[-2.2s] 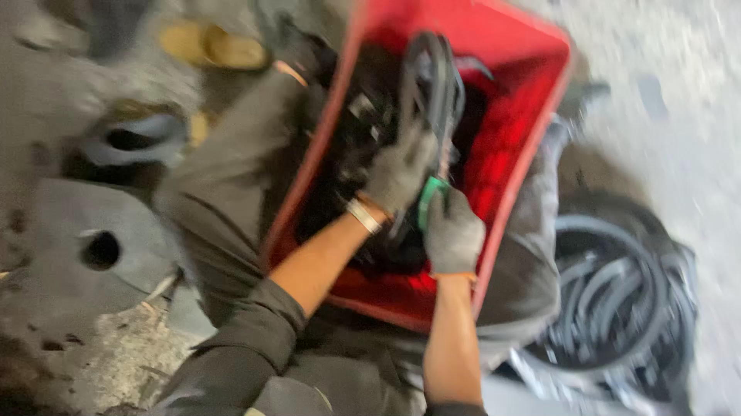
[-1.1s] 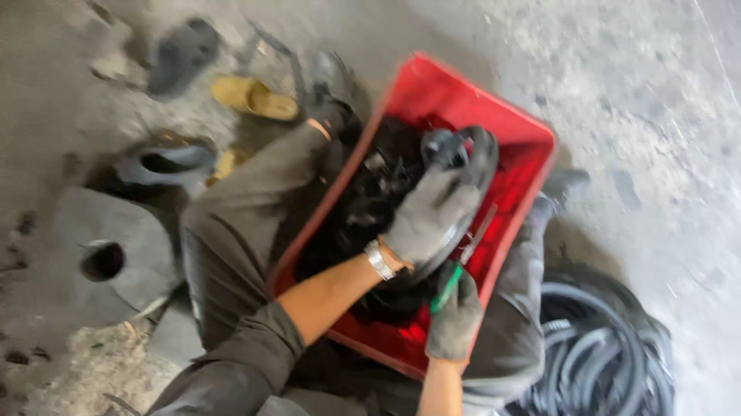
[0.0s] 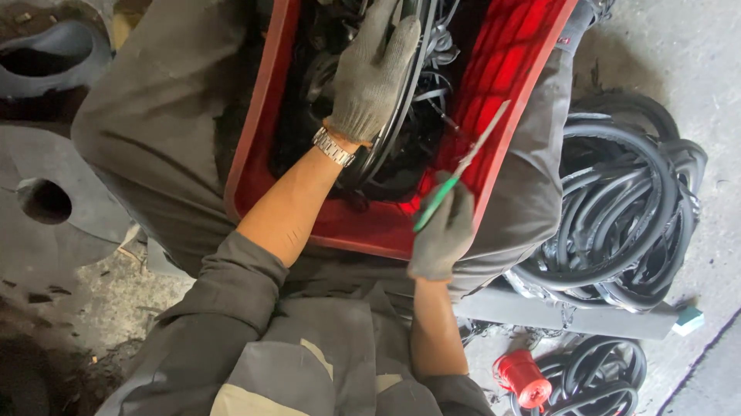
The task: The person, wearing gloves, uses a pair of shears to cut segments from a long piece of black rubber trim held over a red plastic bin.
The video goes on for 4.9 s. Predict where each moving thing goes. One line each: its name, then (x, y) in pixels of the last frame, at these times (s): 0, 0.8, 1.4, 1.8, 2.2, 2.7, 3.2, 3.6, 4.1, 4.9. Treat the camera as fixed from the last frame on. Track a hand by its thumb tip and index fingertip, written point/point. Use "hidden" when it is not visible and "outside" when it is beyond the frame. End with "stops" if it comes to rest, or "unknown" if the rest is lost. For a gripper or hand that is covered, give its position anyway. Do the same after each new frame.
green-handled scissors: (461, 169) (401, 176) (402, 174) (403, 173) (400, 161) (412, 134) (435, 90) (458, 46) (460, 125) (424, 165)
black rubber trim ring: (399, 81) (397, 85) (398, 87) (397, 89) (394, 88) (399, 88) (408, 87) (413, 82) (403, 107) (404, 93)
left hand: (411, 36)/outside (411, 39)/outside (406, 41)/(401, 6) (408, 40)/(408, 18) (400, 40)/(397, 5) (410, 45)/(403, 3) (415, 52)/(400, 4) (427, 62)/(422, 14) (411, 32)/(425, 17) (427, 46)/(419, 7)
right hand: (448, 188)/(441, 176) (393, 196)/(406, 183) (391, 195)/(404, 185) (393, 194)/(407, 183) (387, 179)/(404, 168) (399, 151)/(414, 146) (426, 108)/(435, 109) (461, 61)/(451, 74) (479, 137)/(432, 150) (418, 185)/(410, 174)

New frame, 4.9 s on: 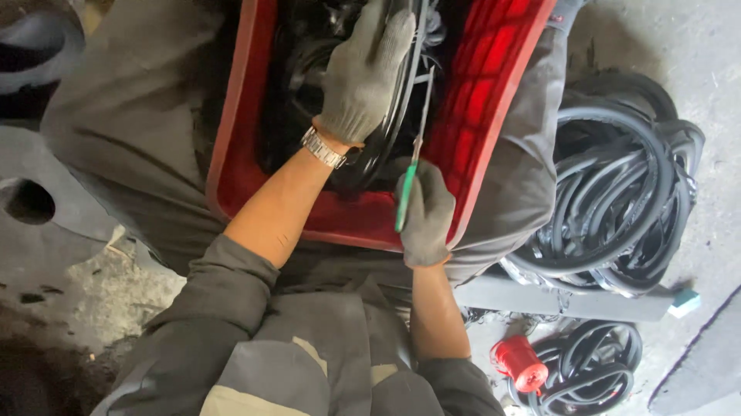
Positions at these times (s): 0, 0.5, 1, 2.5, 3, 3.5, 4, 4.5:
green-handled scissors: (416, 154) (390, 162) (391, 146) (423, 183) (436, 191) (401, 167) (398, 161) (408, 128)
black rubber trim ring: (391, 81) (374, 85) (379, 86) (413, 107) (448, 87) (400, 80) stops
left hand: (413, 32)/outside (367, 39)/(375, 9) (385, 49)/(385, 17) (416, 37)/(422, 26) (460, 61)/(445, 19) (409, 54)/(398, 10) (405, 50)/(394, 13) (404, 50)/(395, 6)
right hand: (410, 174)/(402, 163) (381, 180)/(395, 167) (380, 167)/(391, 161) (424, 165)/(403, 156) (439, 188)/(421, 186) (394, 187)/(401, 175) (387, 182)/(398, 174) (399, 148)/(406, 147)

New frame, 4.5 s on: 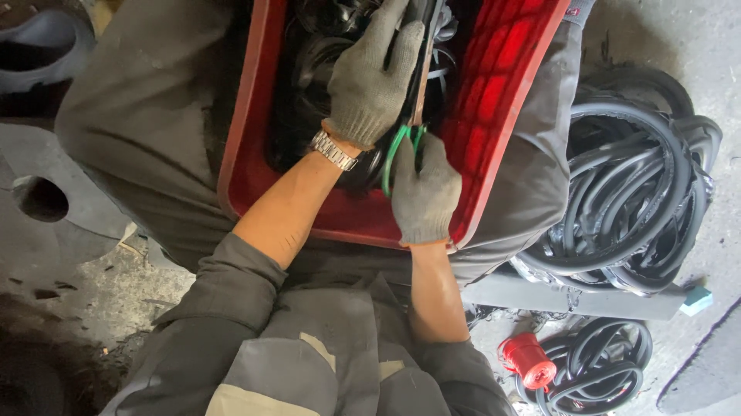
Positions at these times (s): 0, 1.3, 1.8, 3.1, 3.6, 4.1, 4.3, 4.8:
green-handled scissors: (417, 118) (459, 154) (419, 154) (409, 113) (431, 64) (446, 111) (442, 137) (455, 158)
black rubber trim ring: (405, 69) (448, 94) (403, 72) (394, 70) (400, 74) (398, 96) (408, 95) (448, 77)
left hand: (415, 35)/outside (480, 27)/(481, 43) (414, 23)/(414, 23) (404, 21)/outside (411, 33)/outside (403, 32)/(419, 22) outside (475, 18)/(478, 44)
right hand: (407, 138)/(414, 138) (462, 164)/(440, 158) (415, 175)/(407, 163) (397, 136)/(408, 131) (427, 88)/(432, 87) (447, 123)/(430, 131) (445, 152)/(426, 156) (455, 178)/(435, 173)

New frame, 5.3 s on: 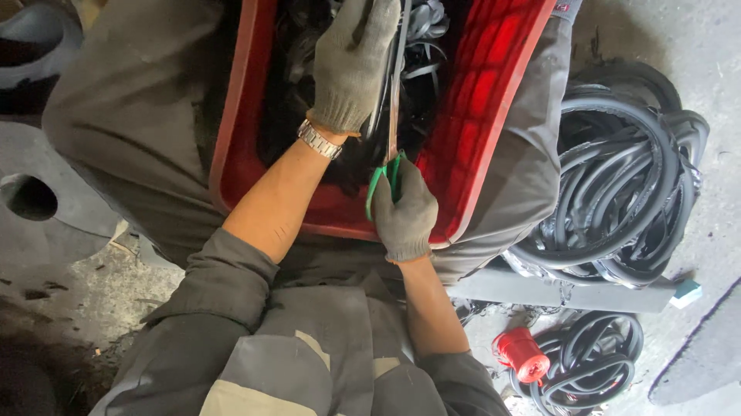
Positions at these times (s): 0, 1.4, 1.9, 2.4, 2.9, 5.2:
green-handled scissors: (391, 153) (402, 98) (426, 44) (411, 130) (394, 152) (429, 94)
black rubber trim ring: (380, 69) (381, 71) (390, 76) (383, 85) (375, 88) (388, 98)
left hand: (390, 12)/(392, 4) (395, 42)/outside (399, 30)/outside (394, 27)/outside (389, 27)/outside outside/(411, 11)
right hand: (382, 174)/(398, 157) (391, 117)/(402, 115) (422, 59)/(428, 68) (411, 148)/(406, 140) (389, 172)/(398, 163) (428, 110)/(414, 105)

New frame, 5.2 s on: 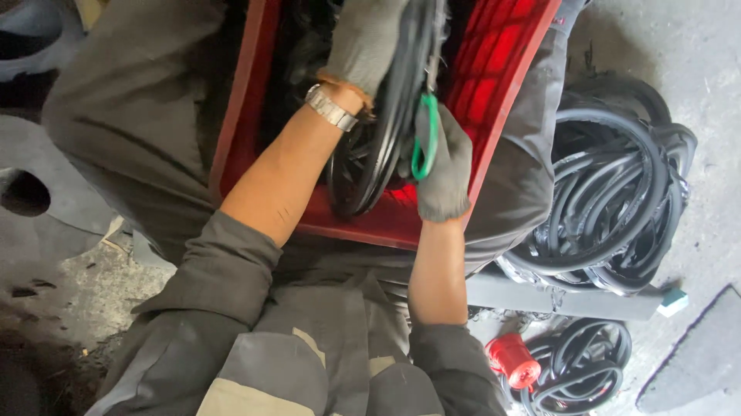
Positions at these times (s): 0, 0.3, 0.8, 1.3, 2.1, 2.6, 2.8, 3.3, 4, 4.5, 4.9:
green-handled scissors: (430, 95) (451, 132) (398, 160) (390, 153) (408, 84) (434, 139) (427, 150) (436, 147) (426, 99) (458, 101) (467, 94)
black rubber trim ring: (388, 98) (440, 81) (384, 84) (374, 88) (382, 88) (413, 88) (412, 92) (321, 94) (359, 93) (361, 89) (364, 87)
left hand: outside/(412, 13) (458, 19)/(456, 7) (384, 42)/(373, 7) (377, 39)/outside (387, 48)/(376, 1) (400, 68)/(412, 63) (409, 123)/(408, 103) (299, 126)/(310, 101) (359, 143)/(363, 137) (361, 144)/(374, 129) (368, 147)/(381, 135)
right hand: (429, 111)/(414, 106) (448, 157)/(431, 141) (395, 177)/(392, 170) (380, 174)/(394, 164) (405, 101)/(410, 101) (428, 158)/(419, 143) (425, 167)/(413, 154) (425, 165)/(457, 151) (387, 116)/(393, 102) (414, 110)/(423, 94) (422, 106)/(422, 103)

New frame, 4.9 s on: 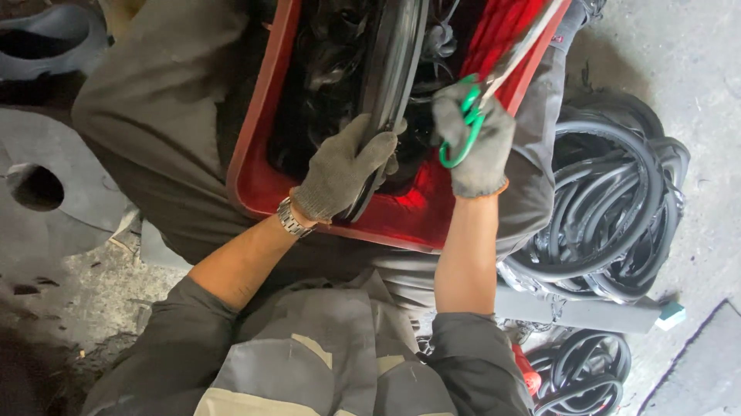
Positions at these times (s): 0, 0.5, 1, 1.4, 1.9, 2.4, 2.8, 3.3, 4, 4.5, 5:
green-handled scissors: (484, 92) (471, 97) (469, 110) (567, 143) (591, 178) (621, 163) (553, 135) (480, 132) (433, 174) (419, 175) (411, 169)
black rubber trim ring: (388, 81) (382, 72) (398, 132) (444, 78) (554, 83) (441, 97) (429, 100) (438, 72) (408, 74) (401, 83) (398, 85)
left hand: (390, 137)/(400, 129) (399, 150)/(348, 81) (350, 252)/(375, 181) (341, 77)/(294, 17) (392, 89)/(395, 92) outside/(266, 47) (341, 126)/(375, 175) (446, 14)/(487, 34) (404, 7)/(434, 39) (390, 21)/(420, 48) (386, 24)/(416, 47)
right hand: (440, 103)/(440, 100) (438, 99)/(463, 118) (452, 107)/(450, 119) (499, 138)/(531, 132) (581, 145)/(563, 123) (595, 182)/(578, 165) (518, 121)/(512, 114) (466, 156)/(480, 143) (432, 195)/(441, 176) (413, 196)/(431, 180) (402, 186)/(421, 176)

